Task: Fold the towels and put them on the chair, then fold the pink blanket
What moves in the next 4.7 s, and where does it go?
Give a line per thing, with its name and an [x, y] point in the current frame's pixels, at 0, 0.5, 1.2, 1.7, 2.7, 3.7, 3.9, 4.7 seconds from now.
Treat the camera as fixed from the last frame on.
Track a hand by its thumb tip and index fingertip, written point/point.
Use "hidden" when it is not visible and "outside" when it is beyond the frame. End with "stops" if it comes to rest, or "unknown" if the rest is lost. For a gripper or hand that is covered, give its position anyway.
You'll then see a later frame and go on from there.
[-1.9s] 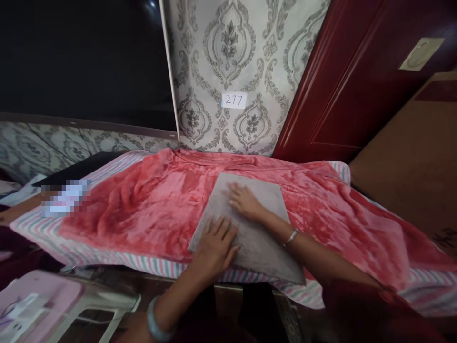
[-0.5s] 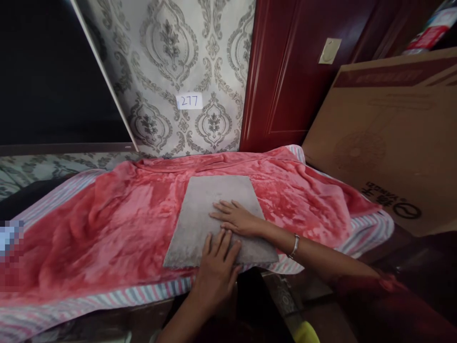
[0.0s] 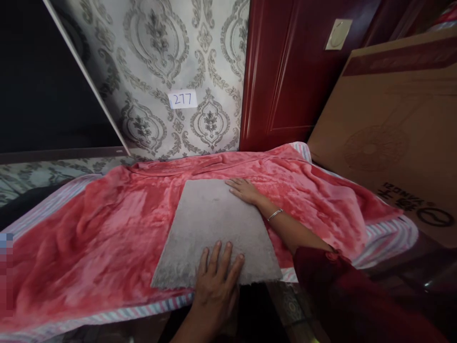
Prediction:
left hand: [238, 282]/[243, 257] [231, 286]/[242, 260] [202, 281]/[201, 247] [196, 273]/[207, 261] [168, 243]/[169, 228] [193, 274]/[190, 252] [200, 271]/[201, 254] [214, 261]/[209, 245]
right hand: [229, 190]/[226, 182] [240, 188]/[240, 179] [255, 274]/[250, 241] [255, 270]/[244, 263] [238, 258]/[233, 236] [253, 279]/[246, 253] [286, 283]/[294, 259] [276, 270]/[256, 264]

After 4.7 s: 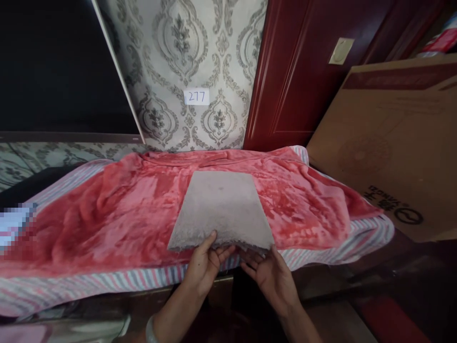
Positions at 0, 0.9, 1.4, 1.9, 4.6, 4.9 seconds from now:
grey towel: [222, 208] [222, 210] [221, 211] [220, 210] outside hidden
left hand: [220, 233]/[214, 224] [179, 236]/[179, 225] [182, 202]/[184, 200] [192, 189]/[189, 184] unknown
right hand: [270, 243]/[254, 240] [271, 233]/[263, 230] [266, 211]/[256, 211] [254, 196]/[248, 196] unknown

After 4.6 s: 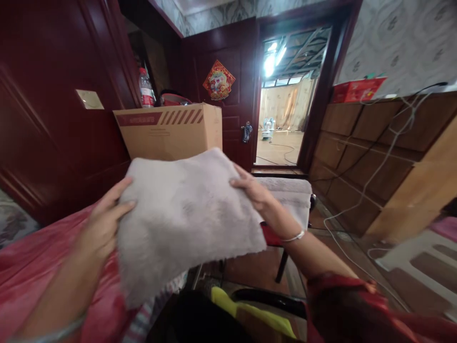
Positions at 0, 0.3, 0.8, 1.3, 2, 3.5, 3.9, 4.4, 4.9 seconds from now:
grey towel: [187, 212] [266, 180] [275, 191] [275, 193] [273, 194] [269, 195] [274, 197] stops
right hand: [230, 185]/[224, 163] [300, 161]/[293, 143] [305, 176]/[303, 165] [288, 181]/[287, 164] [289, 203]/[281, 172] [283, 200]/[281, 193] [243, 229]/[245, 228] [242, 228]/[245, 230] [240, 226]/[246, 232]

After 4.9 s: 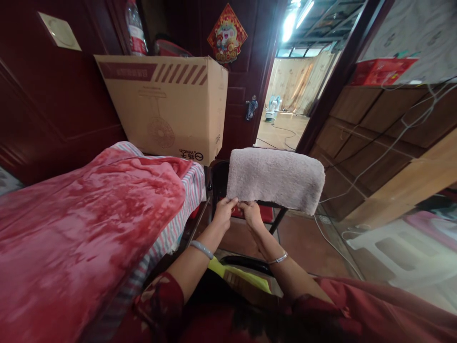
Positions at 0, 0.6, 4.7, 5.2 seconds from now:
pink fleece blanket: [75, 238] [75, 238] outside outside
right hand: [236, 202]/[241, 208] [232, 222]/[233, 226] unknown

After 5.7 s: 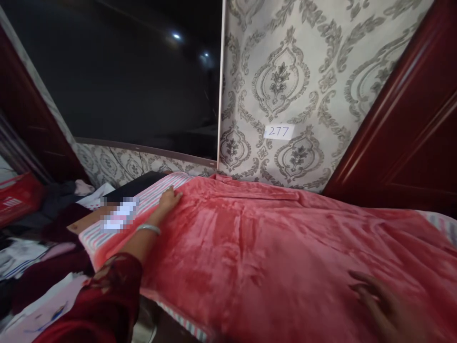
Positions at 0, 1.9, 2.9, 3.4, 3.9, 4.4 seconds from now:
pink fleece blanket: [278, 257] [276, 231] [279, 235] [280, 237] [279, 236] [273, 232]
left hand: [185, 192]/[179, 190] [215, 179]/[214, 180] unknown
right hand: [362, 287]/[352, 277] [237, 220]/[233, 216] stops

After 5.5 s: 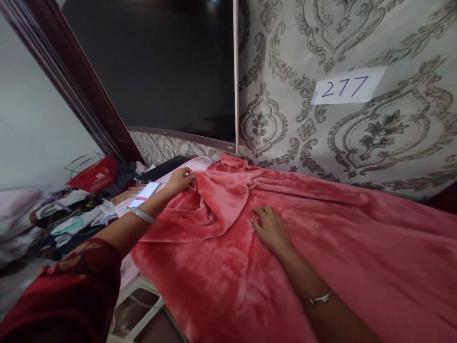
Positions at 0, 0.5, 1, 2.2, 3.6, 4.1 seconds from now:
pink fleece blanket: [303, 243] [303, 240] [303, 238] [270, 291] [296, 331] [271, 301]
right hand: [254, 218]/[252, 211] [253, 219]/[250, 211] [254, 219]/[251, 211] outside outside outside

